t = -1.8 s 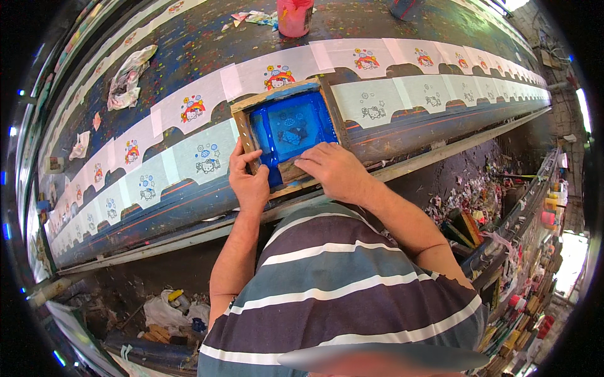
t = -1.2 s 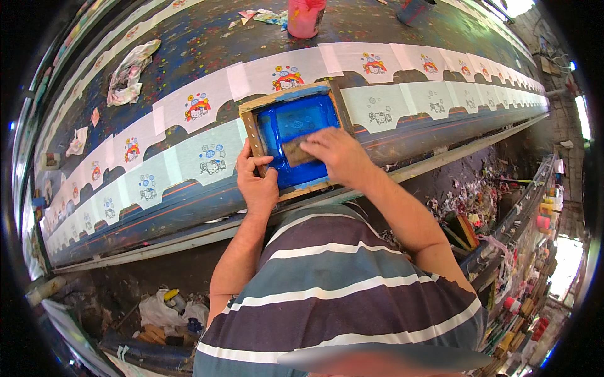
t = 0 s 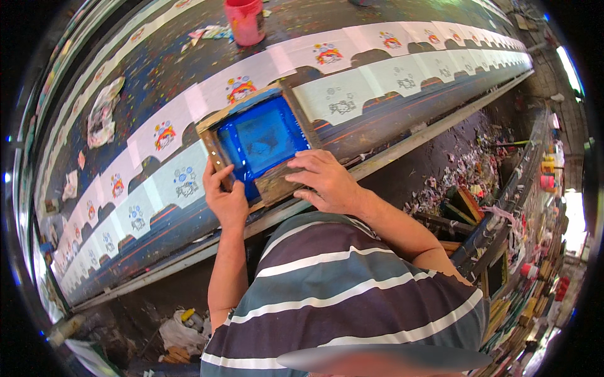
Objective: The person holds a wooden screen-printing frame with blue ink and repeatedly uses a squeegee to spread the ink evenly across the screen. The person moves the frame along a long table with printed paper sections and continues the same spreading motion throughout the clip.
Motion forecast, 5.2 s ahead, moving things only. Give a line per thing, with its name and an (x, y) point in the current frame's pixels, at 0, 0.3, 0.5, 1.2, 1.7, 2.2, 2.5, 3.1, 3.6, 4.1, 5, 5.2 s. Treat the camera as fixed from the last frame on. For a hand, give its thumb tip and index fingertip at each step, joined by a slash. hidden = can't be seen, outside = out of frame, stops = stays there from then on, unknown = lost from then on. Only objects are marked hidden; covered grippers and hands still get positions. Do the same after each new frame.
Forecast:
wooden screen-printing frame with blue ink: (261, 145) (292, 128) (323, 114) (325, 114) (331, 113) (335, 113) (336, 112) (338, 111) (356, 99) (395, 87) (386, 93) (388, 90)
wooden squeegee: (280, 182) (316, 165) (346, 147) (365, 138) (358, 136) (345, 108) (335, 85) (357, 140) (376, 133) (408, 115) (417, 114) (418, 110)
left hand: (234, 182)/(231, 166) (263, 166)/(261, 152) (292, 147)/(292, 134) (302, 147)/(297, 134) (305, 145)/(303, 134) (312, 143)/(313, 133) (313, 142)/(316, 133) (314, 142)/(317, 133) (331, 130)/(333, 119) (366, 114)/(364, 101) (369, 117)/(370, 108) (371, 114)/(373, 106)
right hand: (301, 192)/(292, 176) (349, 157)/(349, 141) (376, 144)/(375, 128) (386, 153)/(384, 140) (367, 145)/(354, 136) (356, 114)/(341, 107) (348, 87)/(331, 81) (371, 149)/(356, 141) (403, 121)/(402, 110) (436, 109)/(435, 99) (425, 120)/(415, 110) (426, 117)/(416, 108)

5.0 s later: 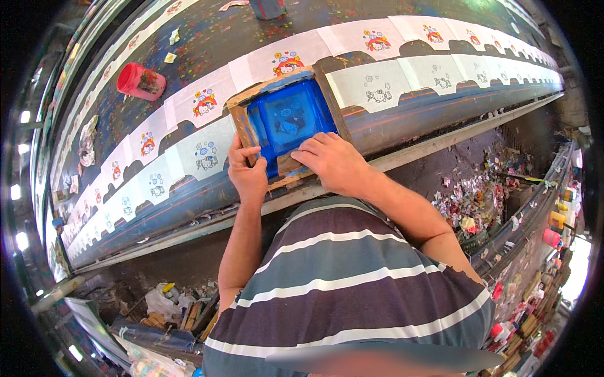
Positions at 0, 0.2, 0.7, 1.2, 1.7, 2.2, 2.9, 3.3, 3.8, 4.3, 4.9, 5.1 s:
wooden screen-printing frame with blue ink: (288, 125) (290, 123) (292, 124) (293, 122) (306, 115) (368, 96) (363, 97) (368, 97) (370, 101) (373, 99) (387, 90) (416, 83)
wooden squeegee: (300, 161) (304, 156) (286, 95) (304, 152) (327, 150) (385, 130) (391, 126) (397, 129) (371, 72) (386, 112) (407, 126) (432, 116)
left hand: (260, 157)/(257, 148) (262, 153)/(261, 146) (268, 152)/(268, 146) (268, 152)/(267, 144) (275, 145)/(276, 136) (333, 124)/(332, 113) (336, 124)/(335, 116) (340, 125)/(342, 117) (344, 126)/(348, 118) (347, 125)/(351, 117) (356, 119)/(362, 109) (387, 107)/(392, 98)
right hand: (314, 168)/(297, 156) (317, 163)/(299, 153) (302, 98)/(283, 91) (321, 160)/(304, 152) (362, 142)/(362, 127) (419, 127)/(418, 115) (398, 138)/(388, 127) (404, 137)/(391, 126) (383, 77)/(367, 68) (397, 120)/(384, 111) (431, 123)/(431, 109) (452, 114)/(454, 102)

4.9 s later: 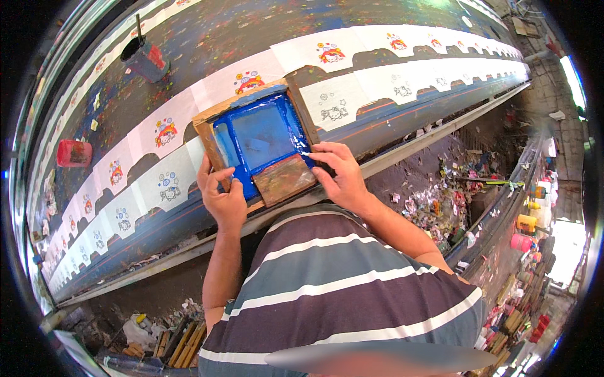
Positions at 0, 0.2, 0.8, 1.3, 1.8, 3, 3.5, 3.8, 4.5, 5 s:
wooden screen-printing frame with blue ink: (258, 144) (297, 126) (318, 119) (323, 118) (332, 118) (331, 116) (379, 96) (392, 93) stops
wooden squeegee: (284, 180) (321, 160) (354, 144) (348, 144) (348, 126) (350, 146) (397, 126) (408, 123) (417, 116) (421, 118)
left hand: (234, 178)/(233, 170) (267, 159)/(268, 151) (295, 150)/(289, 140) (298, 149)/(297, 141) (306, 148)/(309, 139) (299, 147)/(298, 130) (353, 123)/(355, 110) (366, 119)/(366, 107) (369, 120)/(368, 110) (371, 120)/(372, 115)
right hand: (315, 172)/(311, 157) (349, 153)/(349, 138) (371, 157)/(373, 145) (356, 154)/(345, 143) (359, 133)/(344, 124) (366, 160)/(360, 144) (418, 124)/(418, 112) (430, 120)/(430, 108) (423, 128)/(418, 118) (426, 129)/(419, 119)

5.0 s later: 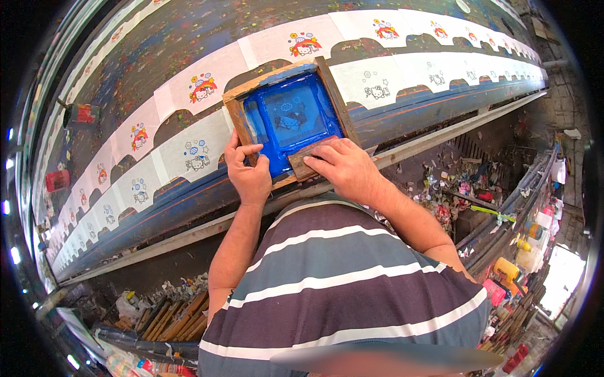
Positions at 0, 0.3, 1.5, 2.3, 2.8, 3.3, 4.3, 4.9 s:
wooden screen-printing frame with blue ink: (292, 122) (290, 122) (289, 120) (362, 95) (361, 96) (364, 96) (364, 97) (375, 92)
wooden squeegee: (314, 157) (309, 147) (308, 158) (382, 132) (392, 128) (393, 121) (369, 67) (391, 124)
left hand: (260, 154)/(260, 149) (262, 155)/(263, 149) (260, 153)/(259, 143) (329, 127)/(328, 117) (334, 125)/(334, 118) (341, 124)/(344, 119) (336, 124)/(340, 121) (349, 114)/(346, 98)
right hand: (321, 172)/(309, 159) (317, 158)/(303, 146) (326, 169)/(321, 152) (416, 133)/(417, 120) (408, 144)/(407, 131) (407, 134)/(395, 121) (380, 72)/(364, 63) (399, 139)/(391, 127)

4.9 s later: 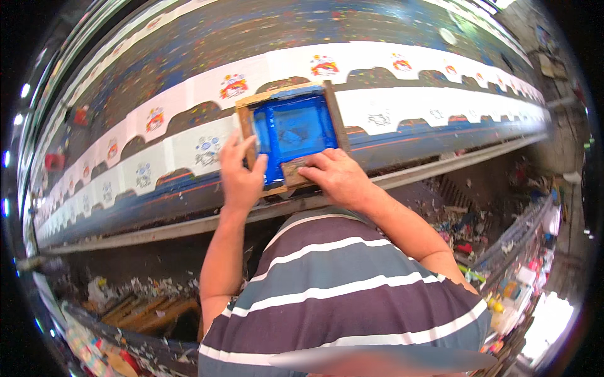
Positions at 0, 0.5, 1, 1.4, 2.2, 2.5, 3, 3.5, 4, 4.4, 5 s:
wooden screen-printing frame with blue ink: (293, 135) (294, 141) (294, 141) (294, 141) (305, 135) (358, 123) (379, 122) (365, 122) (369, 123) (371, 123) (374, 124)
wooden squeegee: (307, 169) (305, 171) (307, 173) (310, 173) (317, 169) (370, 156) (383, 153) (390, 150) (393, 153) (389, 151) (376, 104)
left hand: (260, 157)/(255, 141) (307, 318)/(312, 323) (280, 340)/(305, 350) (188, 223)/(181, 218) (264, 159)/(263, 141) (317, 146)/(319, 131) (328, 145)/(326, 128) (331, 145)/(331, 132) (336, 147)/(338, 140) (339, 147)/(342, 142) (344, 148)/(349, 142)
right hand: (315, 184)/(304, 172) (311, 192)/(305, 184) (310, 197)/(305, 192) (313, 199)/(307, 193) (355, 174)/(357, 159) (401, 163)/(402, 148) (415, 166)/(420, 154) (398, 164)/(392, 152) (401, 164)/(392, 151) (398, 161)/(389, 148) (389, 109)/(375, 99)

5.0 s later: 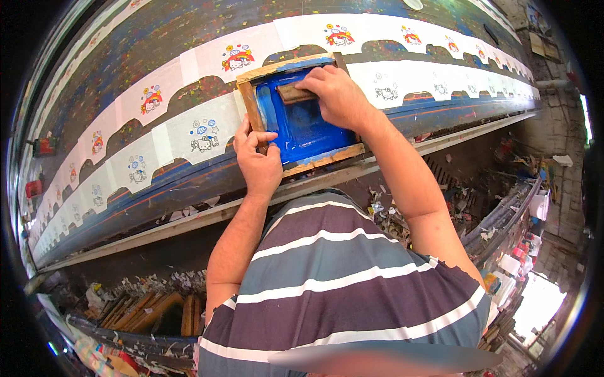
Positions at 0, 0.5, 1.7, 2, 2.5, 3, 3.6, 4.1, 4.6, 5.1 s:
wooden screen-printing frame with blue ink: (301, 115) (301, 112) (368, 99) (369, 97) (372, 96) (375, 97) (378, 97) (378, 96) (418, 91) (438, 91)
wooden squeegee: (302, 90) (316, 150) (398, 132) (399, 126) (397, 130) (394, 124) (384, 84) (394, 131) (426, 123) (441, 119)
left hand: (270, 145)/(273, 139) (271, 144)/(270, 131) (336, 128)/(335, 117) (337, 124)/(338, 114) (341, 124)/(344, 117) (345, 124)/(348, 120) (349, 123)/(355, 119) (347, 122)/(350, 114) (386, 111)/(391, 104) (400, 109)/(402, 100)
right hand: (321, 94)/(301, 85) (331, 164)/(317, 150) (407, 152)/(409, 139) (405, 141)/(401, 131) (404, 139)/(396, 127) (402, 132)/(394, 120) (394, 91)/(382, 81) (403, 143)/(396, 130) (446, 120)/(447, 109) (464, 121)/(466, 113)

